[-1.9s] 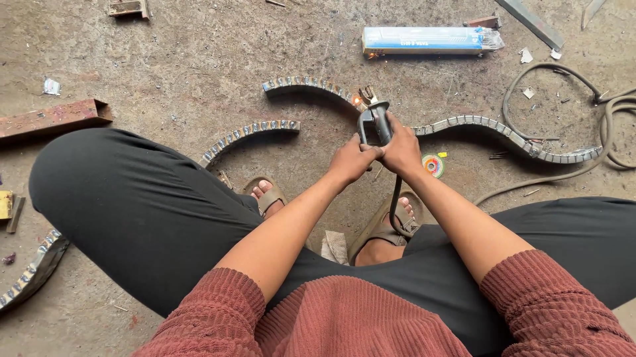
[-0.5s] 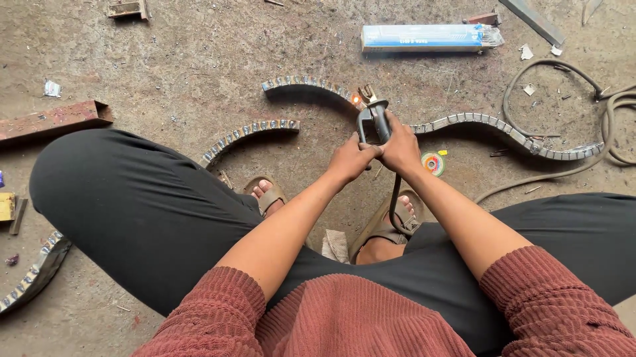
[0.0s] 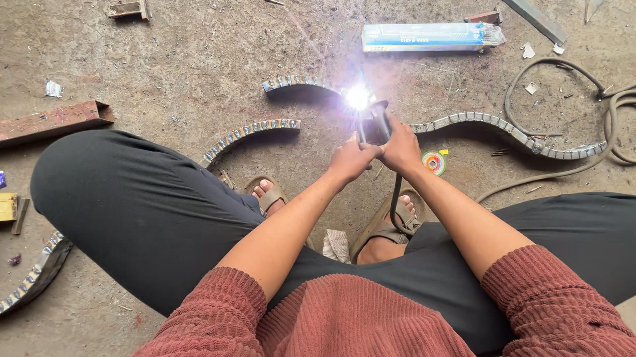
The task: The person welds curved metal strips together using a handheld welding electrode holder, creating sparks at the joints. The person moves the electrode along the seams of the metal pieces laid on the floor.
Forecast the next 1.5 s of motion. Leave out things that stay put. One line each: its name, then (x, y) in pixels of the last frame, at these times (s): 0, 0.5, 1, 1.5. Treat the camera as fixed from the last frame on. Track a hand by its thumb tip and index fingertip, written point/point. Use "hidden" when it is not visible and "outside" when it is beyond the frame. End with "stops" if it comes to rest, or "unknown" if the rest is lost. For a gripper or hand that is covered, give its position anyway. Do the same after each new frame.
black welding electrode holder: (377, 118) (379, 113) (378, 113) (444, 79)
left hand: (381, 149)/(367, 146) (380, 148)/(362, 136) (380, 147)/(367, 141) (375, 139)/(359, 118)
right hand: (361, 146)/(388, 109) (362, 144)/(392, 104) (360, 145)/(390, 105) (407, 91)/(435, 77)

